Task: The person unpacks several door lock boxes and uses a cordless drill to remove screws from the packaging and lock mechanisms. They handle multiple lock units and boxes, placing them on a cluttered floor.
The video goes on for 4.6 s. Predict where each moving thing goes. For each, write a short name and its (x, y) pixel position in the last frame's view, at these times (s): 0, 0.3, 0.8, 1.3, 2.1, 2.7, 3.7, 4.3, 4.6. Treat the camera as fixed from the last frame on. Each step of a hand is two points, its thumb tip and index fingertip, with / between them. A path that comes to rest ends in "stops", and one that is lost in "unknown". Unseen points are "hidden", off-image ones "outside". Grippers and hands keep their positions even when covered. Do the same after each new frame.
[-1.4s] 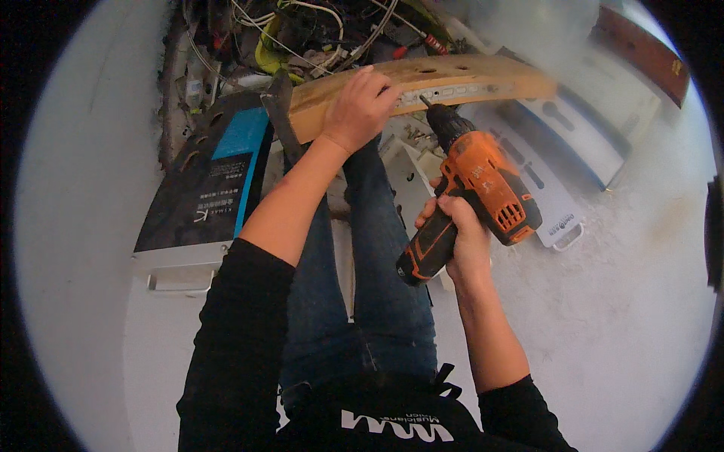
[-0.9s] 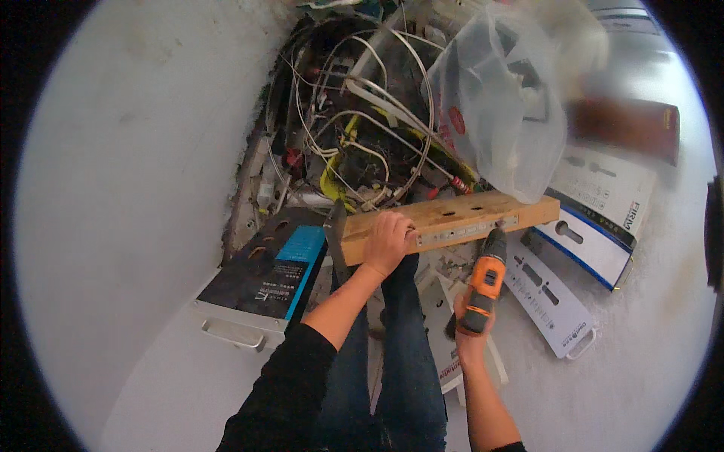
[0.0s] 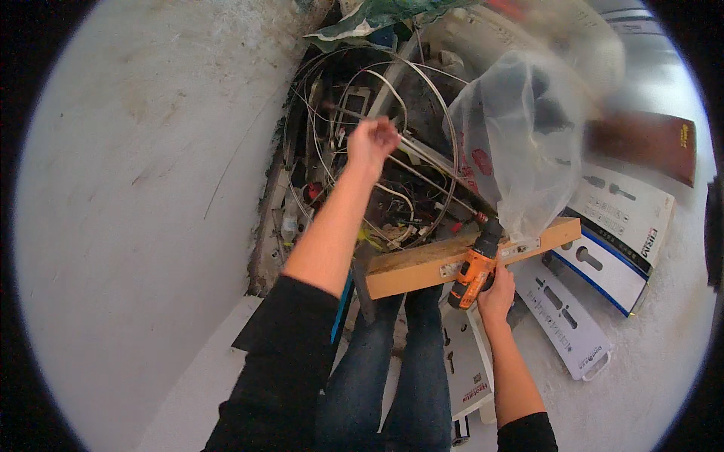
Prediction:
orange and black cordless drill: (476, 271) (471, 274) (461, 267) (486, 318) (529, 309) (454, 261) (441, 243) (463, 250) (463, 250)
black wooden lock display board: (464, 260) (457, 259) (475, 252) (472, 247) (568, 243) (311, 271) (306, 263) (330, 274) (485, 301)
silver metal mortise lock body: (498, 253) (498, 253) (498, 253) (485, 240) hidden hidden hidden hidden hidden
left hand: (374, 121)/(384, 122) (356, 41)/(363, 44) (436, 235)/(446, 219) (453, 268)/(455, 234) (529, 318)/(518, 259) (211, 352)/(214, 298) (246, 367)/(258, 325) (275, 388)/(288, 340) (383, 422)/(409, 356)
right hand: (480, 281)/(500, 252) (475, 281)/(495, 253) (473, 280)/(486, 246) (476, 325)/(504, 305) (511, 333)/(541, 309) (465, 276)/(473, 252) (454, 253)/(460, 230) (479, 326)/(465, 298) (499, 448)/(527, 391)

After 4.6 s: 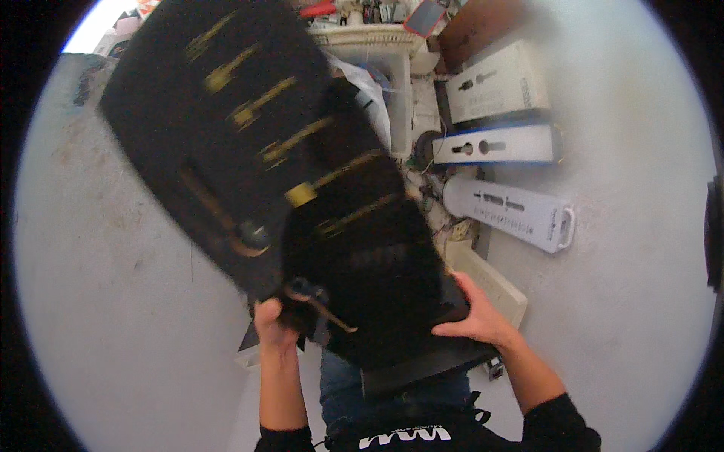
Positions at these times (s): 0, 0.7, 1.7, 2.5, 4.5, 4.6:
black wooden lock display board: (294, 209) (465, 209) (513, 222) (489, 229) (501, 243) (507, 245)
silver metal mortise lock body: hidden hidden (405, 203) (250, 137) hidden hidden
left hand: (267, 304)/(285, 267) (420, 199)/(439, 202) (400, 212)/(401, 224) (236, 146)/(246, 157) (255, 251)/(264, 239) (269, 256)/(279, 244)
right hand: (433, 334)/(441, 275) (484, 302)/(509, 280) (521, 343)/(550, 320) (525, 326)/(549, 302) (530, 357)/(558, 329) (534, 364)/(563, 335)

